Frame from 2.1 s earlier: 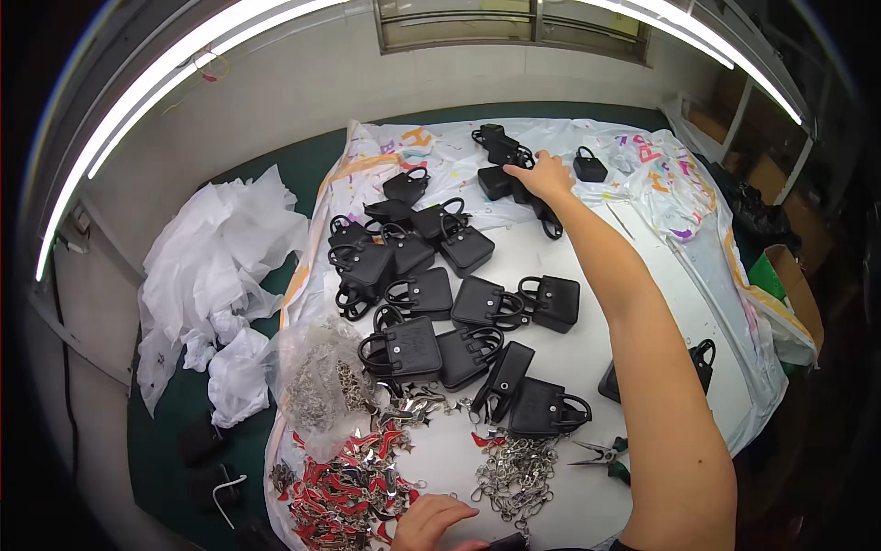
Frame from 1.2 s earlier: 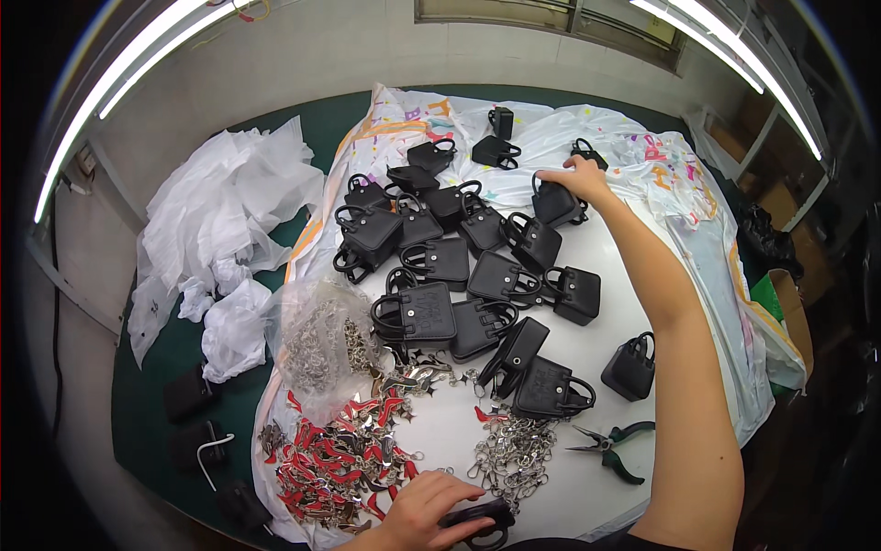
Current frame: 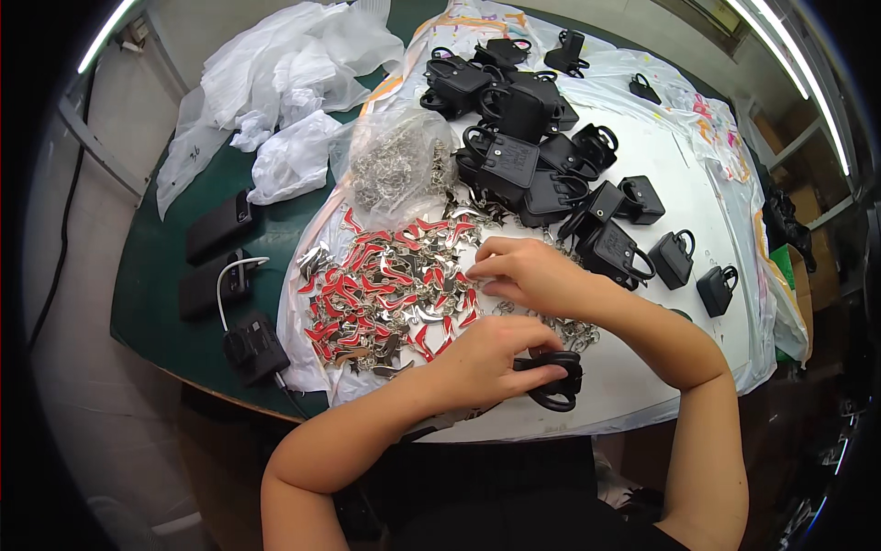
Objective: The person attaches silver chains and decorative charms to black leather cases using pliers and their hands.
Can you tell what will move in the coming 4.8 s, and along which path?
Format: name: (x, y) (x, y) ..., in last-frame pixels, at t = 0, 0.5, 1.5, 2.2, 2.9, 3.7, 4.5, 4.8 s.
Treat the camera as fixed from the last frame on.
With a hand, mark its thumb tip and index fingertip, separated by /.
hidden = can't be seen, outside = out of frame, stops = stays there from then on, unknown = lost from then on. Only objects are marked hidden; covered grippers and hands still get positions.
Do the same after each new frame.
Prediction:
black mini handbag: (548, 375) (544, 375) (544, 375) (544, 375) (555, 397) (544, 414) (551, 417) (558, 409)
red high-heel charm: hidden (445, 276) (491, 247) (500, 268) hidden hidden hidden hidden
left hand: (557, 375)/(555, 352) (454, 277)/(438, 266) (503, 258)/(500, 250) (494, 272)/(482, 257) (552, 448)/(538, 420) (552, 395)/(552, 372) (558, 403)/(559, 382) (570, 413)/(573, 392)
right hand: (489, 289)/(478, 278) (478, 294)/(482, 281) (522, 300)/(518, 293) (540, 294)/(540, 290) (570, 399)/(565, 389) (567, 405)/(572, 397) (560, 402)/(567, 385) (563, 404)/(571, 388)

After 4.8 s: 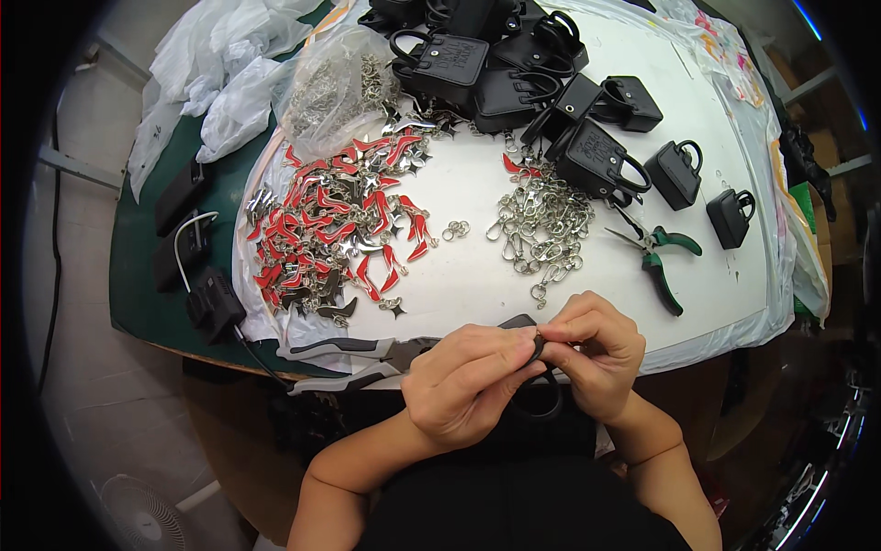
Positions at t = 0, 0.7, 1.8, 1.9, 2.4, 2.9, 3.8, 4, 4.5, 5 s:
black mini handbag: (526, 355) (514, 338) (520, 361) (518, 362) (515, 359) (517, 360) (486, 355) (483, 351) (476, 342) (523, 341)
grey-handled pliers: (379, 358) (379, 358) (389, 357) (390, 357) (428, 401) (434, 401) (394, 392) (389, 394) (395, 388) (388, 364)
green-handled needle-nose pliers: (648, 245) (648, 245) (648, 245) (648, 245) (648, 245) (648, 245) (599, 383) (595, 388) (594, 392) (637, 366)
left hand: (536, 363)/(531, 338) (525, 379)/(536, 375) (374, 391)/(348, 365) (371, 389)/(349, 368) (404, 434)/(375, 405) (394, 431)/(371, 402) (362, 415)/(359, 363) (358, 412)/(353, 364) (350, 400)/(353, 342) (391, 388)/(361, 347)
right hand: (532, 349)/(540, 331) (555, 364)/(557, 353) (562, 389)/(567, 377) (552, 393)/(557, 379) (536, 393)/(541, 386) (544, 412)/(552, 389) (605, 420)/(622, 335) (602, 422)/(618, 343) (595, 441)/(603, 368) (628, 411)/(654, 331)

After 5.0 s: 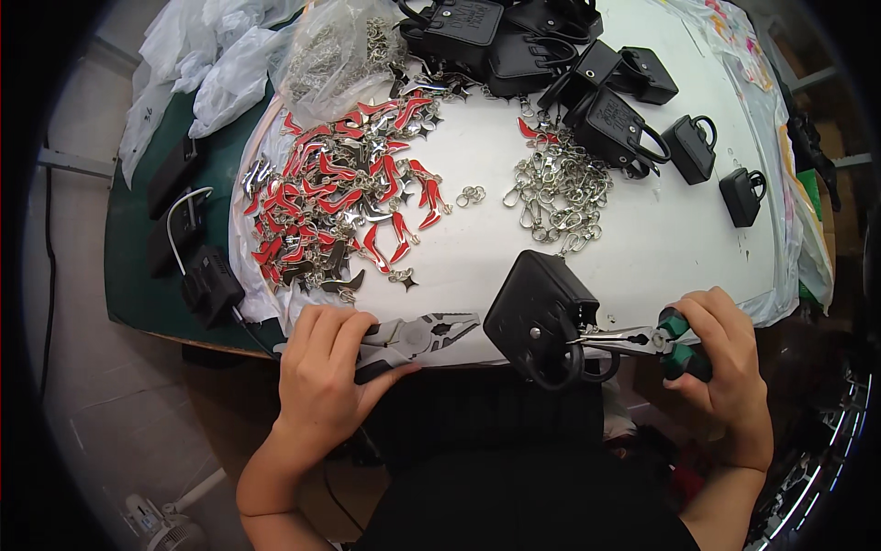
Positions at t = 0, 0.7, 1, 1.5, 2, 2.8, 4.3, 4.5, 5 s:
black mini handbag: (541, 314) (515, 368) (512, 374) (407, 435) hidden hidden hidden hidden hidden
black mini handbag: (610, 128) (610, 128) (610, 128) (610, 128) (610, 128) (610, 128) (610, 130) (637, 133) (555, 235)
grey-handled pliers: (399, 340) (415, 327) stops
green-handled needle-nose pliers: (663, 342) (678, 238) (718, 238) stops
red high-heel charm: hidden (578, 341) (565, 336) (470, 370) hidden hidden hidden hidden hidden
silver clasp chain: hidden hidden hidden hidden hidden (549, 194) (723, 232) (692, 222) (630, 303)
left hand: (402, 367)/(370, 323) (513, 419)/(549, 305) (506, 434)/(547, 317) (415, 478)/(454, 370) (300, 472)/(291, 381) (528, 228)/(537, 208) (591, 151)/(628, 108) (648, 191)/(648, 96) (574, 306)/(561, 166)
right hand: (650, 388)/(677, 306) (678, 267)/(693, 223) (600, 338)/(597, 282) (548, 347)/(527, 288) (504, 201)/(496, 189) (576, 179)/(575, 167) (735, 231)/(735, 228) (697, 227)/(701, 219) (596, 295)/(610, 282)

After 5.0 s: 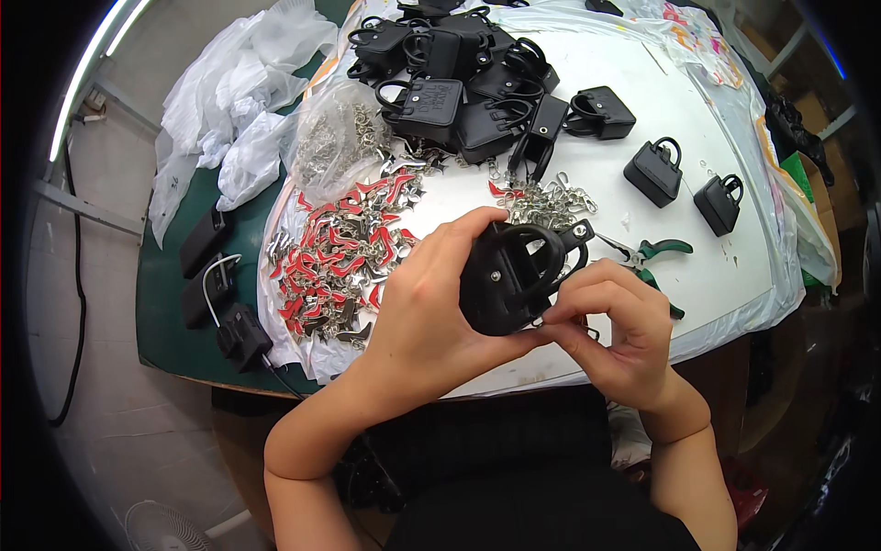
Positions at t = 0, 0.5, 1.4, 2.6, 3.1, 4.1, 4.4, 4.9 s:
black mini handbag: (512, 278) (530, 296) (529, 332) (490, 344) (506, 364) (474, 354) (475, 358) (503, 358)
grey-handled pliers: (417, 368) (417, 368) (383, 335) (428, 386) (405, 385) (387, 395) (385, 395) (365, 383)
green-handled needle-nose pliers: (637, 259) (637, 259) (637, 259) (637, 259) (648, 263) (574, 374) (578, 372) (601, 352)
silver clasp chain: (575, 325) hidden hidden hidden (519, 362) (516, 360) (514, 362) (548, 348)
left hand: (534, 335)/(504, 221) (525, 342)/(451, 283) (389, 365)/(357, 369) (381, 426)/(360, 402) (365, 407)/(353, 371) (346, 412)/(337, 356) (341, 411)/(333, 356) (353, 407)/(318, 359)
right hand: (547, 322)/(551, 310) (571, 306)/(569, 296) (558, 329)/(561, 327) (511, 369)/(514, 360) (655, 292)/(665, 235) (594, 416)/(592, 339) (596, 413)/(591, 335) (606, 396)/(609, 316)

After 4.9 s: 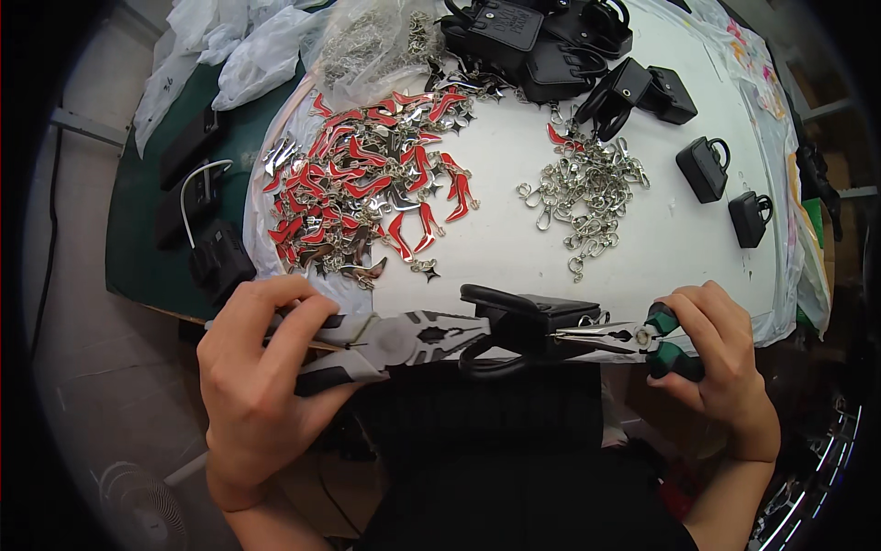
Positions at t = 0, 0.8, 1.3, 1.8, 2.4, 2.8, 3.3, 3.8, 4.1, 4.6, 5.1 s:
black mini handbag: (537, 325) (542, 332) (555, 321) (568, 311) stops
grey-handled pliers: (381, 343) (428, 328) stops
green-handled needle-nose pliers: (652, 339) (663, 267) (700, 224) stops
silver clasp chain: (589, 322) (594, 321) hidden hidden hidden hidden hidden (606, 311) stops
red high-heel charm: (559, 138) (559, 138) (559, 138) (559, 138) (559, 138) (559, 138) (559, 138) (559, 138) (559, 138) (551, 144) (536, 153)
left hand: (356, 370)/(321, 307) (533, 360)/(547, 284) (640, 377)/(690, 276) (680, 163)/(719, 181) (532, 195)/(534, 173) (517, 196)/(520, 184) (542, 187)/(549, 172) (551, 186)/(546, 174) (576, 189)/(566, 187) (532, 137)/(541, 125) (519, 169)/(507, 156)
right hand: (640, 384)/(664, 302) (655, 300)/(673, 249) (610, 214)/(609, 189) unknown

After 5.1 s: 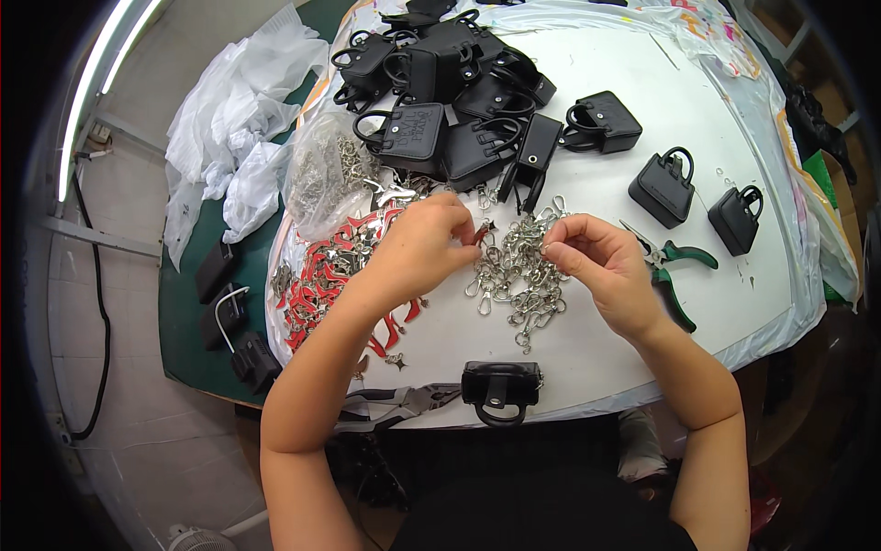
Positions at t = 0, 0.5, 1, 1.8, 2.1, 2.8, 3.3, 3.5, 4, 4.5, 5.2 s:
black mini handbag: (501, 386) (501, 386) (501, 386) (501, 386) (501, 386) (501, 386) (501, 386) (501, 386) (505, 394) (476, 397) (472, 413)
red high-heel charm: (480, 236) (475, 272) (486, 279) (478, 290) (469, 284) (470, 296) (491, 302) (482, 329) hidden hidden hidden
left hand: (470, 254)/(456, 245) (461, 291)/(436, 281) (472, 303)/(450, 293) (476, 305)/(500, 286) (498, 301)/(508, 287) (508, 312)/(512, 291) (526, 320)/(522, 304) (512, 328)/(502, 310) (520, 441)/(505, 408) (462, 385)/(455, 356) (475, 405)/(459, 378)
right hand: (551, 252)/(545, 245) (528, 280)/(524, 275) (519, 295)/(513, 286) (539, 271)/(530, 273) (537, 272)/(528, 271) (531, 290)/(530, 282) (553, 269)/(544, 273) (548, 281)/(541, 285) (513, 381)/(510, 374) (510, 423)/(507, 415) (483, 398)/(488, 388)

